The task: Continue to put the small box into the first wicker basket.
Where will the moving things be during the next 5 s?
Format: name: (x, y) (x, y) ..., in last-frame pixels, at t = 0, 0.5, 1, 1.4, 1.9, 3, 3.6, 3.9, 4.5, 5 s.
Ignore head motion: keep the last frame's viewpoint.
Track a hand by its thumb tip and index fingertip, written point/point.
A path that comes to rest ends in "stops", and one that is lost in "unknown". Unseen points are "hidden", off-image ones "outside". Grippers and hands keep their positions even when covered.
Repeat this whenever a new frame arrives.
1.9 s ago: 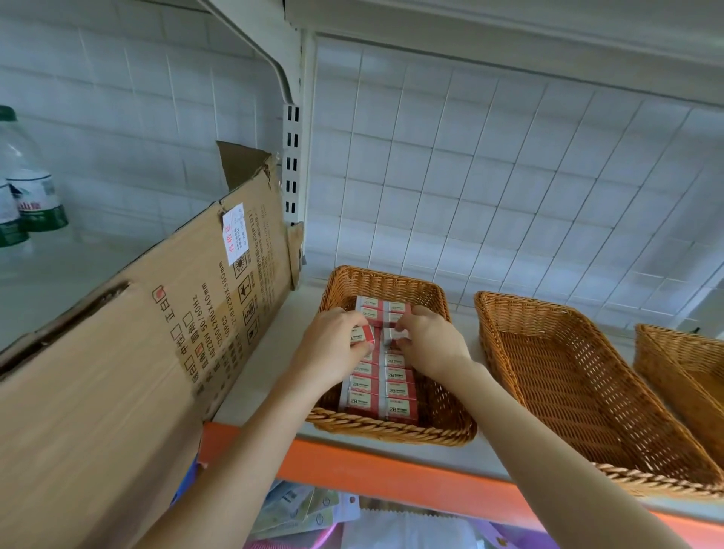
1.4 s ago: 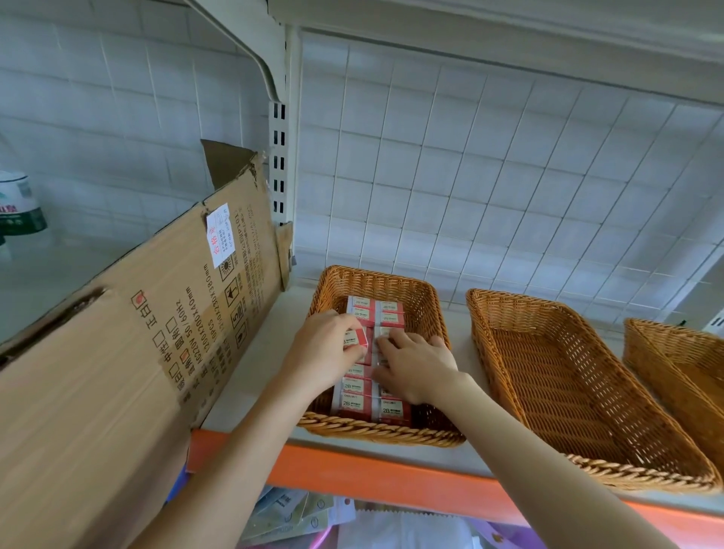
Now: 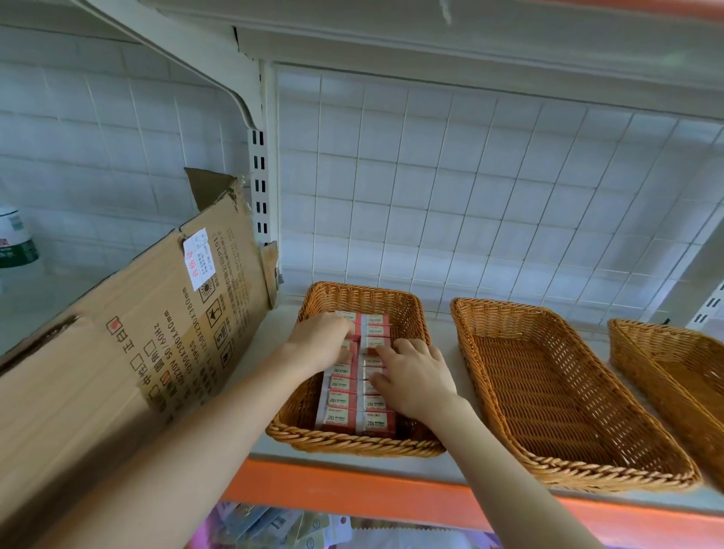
left hand: (350, 347)/(351, 334) (328, 335)/(334, 346) (334, 336)/(334, 344) (342, 337)/(337, 339) (397, 341)/(377, 316) outside outside outside outside outside
right hand: (369, 366)/(376, 342) (369, 366)/(373, 341) (369, 366)/(374, 342) (370, 367)/(376, 345) (412, 336)/(413, 314) outside outside outside outside outside

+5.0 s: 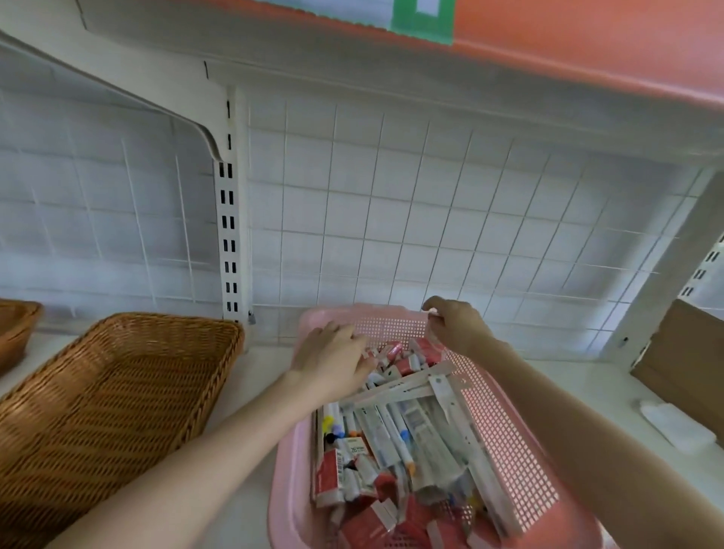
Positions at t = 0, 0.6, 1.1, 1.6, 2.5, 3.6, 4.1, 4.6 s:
small red and white box: (433, 314) (462, 383) (465, 380) (473, 378) (90, 457) outside outside outside
small red and white box: hidden hidden (403, 334) (406, 355) outside outside outside outside
left hand: (379, 350)/(366, 343) (396, 347)/(384, 344) (404, 342)/(400, 337) (418, 365)/(419, 332) outside outside outside outside
right hand: (435, 313)/(424, 309) (455, 398)/(450, 378) (459, 395)/(454, 374) (458, 397)/(456, 367) (62, 475)/(78, 427) outside outside outside

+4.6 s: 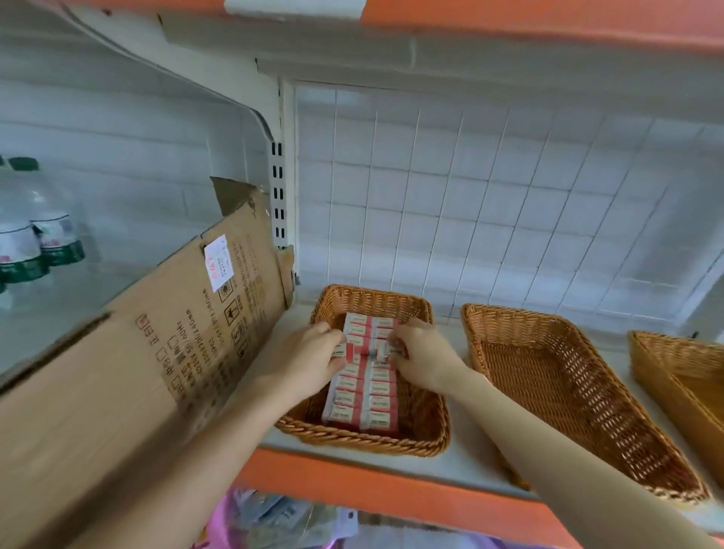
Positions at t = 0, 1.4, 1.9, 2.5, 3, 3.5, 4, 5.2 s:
small red and white box: (343, 351) (346, 358) (345, 359) (356, 357) (354, 357) (355, 354) (355, 353) hidden
left hand: (350, 355)/(352, 333) (346, 359)/(349, 335) (345, 361)/(349, 336) (344, 355)/(352, 346) (344, 380)/(357, 358) (367, 387)/(366, 353) (370, 389)/(366, 355) outside
right hand: (393, 351)/(395, 352) (364, 384)/(375, 369) (362, 385)/(375, 366) (378, 370)/(384, 365) (377, 372)/(382, 363) (377, 372)/(382, 362) (379, 370)/(383, 358) outside

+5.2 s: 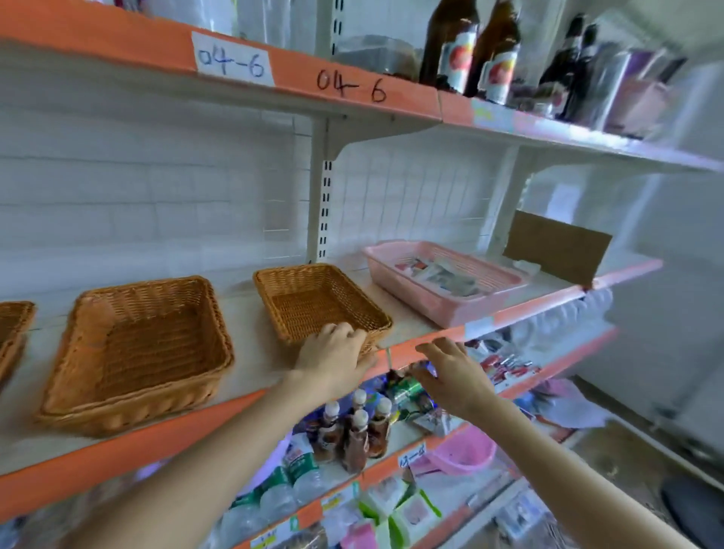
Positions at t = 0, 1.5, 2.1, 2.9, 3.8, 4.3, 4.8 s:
small red and white box: hidden hidden hidden (445, 232) (454, 253) (462, 258) (465, 255)
left hand: (376, 349)/(364, 332) (434, 260)/(421, 254) (424, 262)/(410, 264) (447, 241)/(447, 228) (457, 260)/(454, 244) (427, 254)/(426, 257) (433, 243)/(434, 248)
right hand: (413, 364)/(414, 343) (455, 253)/(449, 245) (416, 264)/(417, 267) (448, 237)/(444, 238) (457, 263)/(453, 252) (464, 258)/(463, 259) (464, 254)/(464, 254)

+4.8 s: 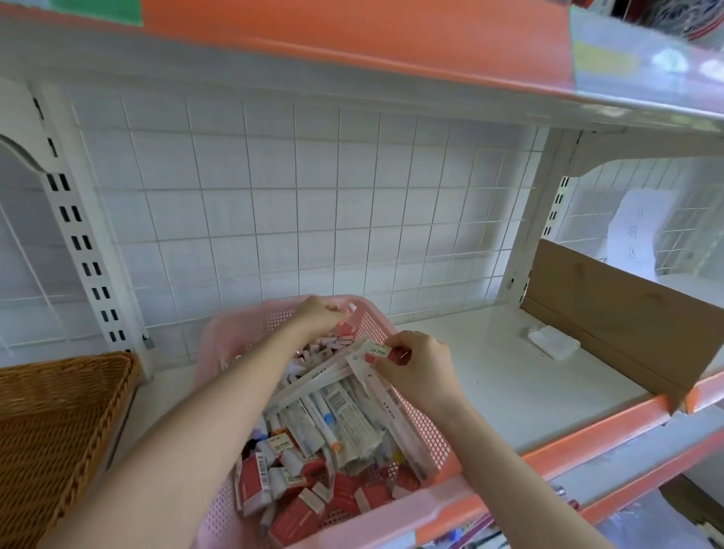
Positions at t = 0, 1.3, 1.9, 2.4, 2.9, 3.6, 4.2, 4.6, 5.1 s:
small red and white box: (380, 353) (1, 480) hidden hidden outside outside outside outside outside
small red and white box: (347, 308) outside hidden hidden hidden hidden outside outside outside
left hand: (351, 310)/(348, 322) outside unknown
right hand: (377, 352)/(380, 350) outside unknown

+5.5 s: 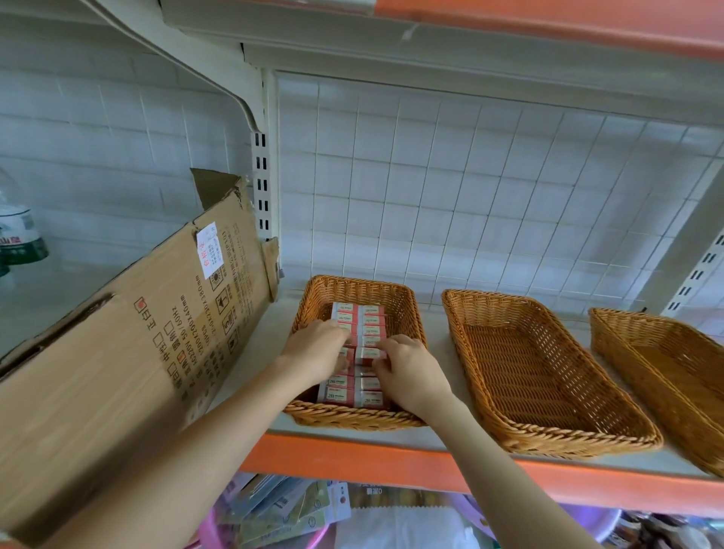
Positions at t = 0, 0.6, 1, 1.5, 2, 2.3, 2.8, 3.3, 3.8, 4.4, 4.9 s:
left hand: (345, 354)/(351, 332) (333, 369)/(340, 357) (335, 368)/(344, 351) (348, 355)/(345, 340) (508, 370)/(480, 343) outside/(702, 403) outside outside outside outside outside
right hand: (379, 352)/(378, 351) (379, 355)/(378, 347) (368, 367)/(366, 362) (373, 348)/(370, 328) (558, 368)/(555, 336) outside outside outside outside outside outside

